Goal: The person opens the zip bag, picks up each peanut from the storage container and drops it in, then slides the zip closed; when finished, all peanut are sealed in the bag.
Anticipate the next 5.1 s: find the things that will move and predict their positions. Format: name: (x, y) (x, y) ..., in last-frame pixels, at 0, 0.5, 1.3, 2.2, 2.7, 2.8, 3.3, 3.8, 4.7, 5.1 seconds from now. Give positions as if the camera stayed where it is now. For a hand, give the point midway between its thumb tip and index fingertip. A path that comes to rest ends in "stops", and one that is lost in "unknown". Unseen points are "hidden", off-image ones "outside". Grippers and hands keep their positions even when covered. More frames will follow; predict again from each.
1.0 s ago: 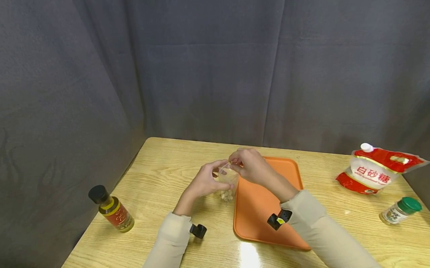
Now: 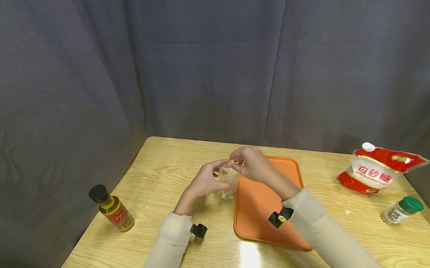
peanut: hidden hidden hidden (238, 158) (229, 166) (228, 167) hidden hidden hidden hidden
right hand: (231, 161) (256, 154) (260, 161) (237, 159) (229, 165) (228, 166) (228, 163) (252, 149) (259, 158) (257, 153)

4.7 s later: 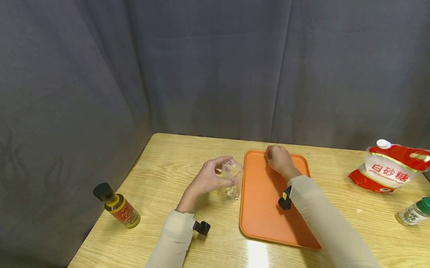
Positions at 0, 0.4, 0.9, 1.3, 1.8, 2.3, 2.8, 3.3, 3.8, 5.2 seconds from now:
small clear zip bag: (232, 179) (232, 179) (233, 180) (233, 180) (232, 180) (231, 180) (232, 178) (249, 179) (255, 181) (252, 182)
peanut: hidden hidden (246, 152) (237, 161) hidden hidden hidden hidden hidden hidden
left hand: (235, 167) (236, 167) (236, 168) (237, 168) (237, 168) (236, 167) (236, 164) (235, 162) (240, 161) (245, 163)
right hand: (265, 155) (263, 150) (244, 152) (236, 160) (235, 162) (236, 169) (240, 174) (265, 166) (272, 166) (253, 167)

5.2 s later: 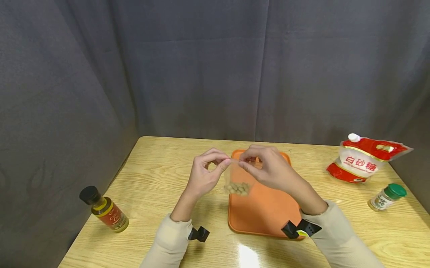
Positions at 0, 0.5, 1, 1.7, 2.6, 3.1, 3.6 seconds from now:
small clear zip bag: (239, 178) (237, 177) (240, 177) (242, 177) (242, 180) (240, 180) (231, 190)
left hand: (231, 160) (229, 158) (231, 159) (232, 160) (239, 164) (236, 162) (220, 174)
right hand: (238, 163) (242, 162) (243, 162) (251, 163) (246, 168) (253, 170) (245, 180)

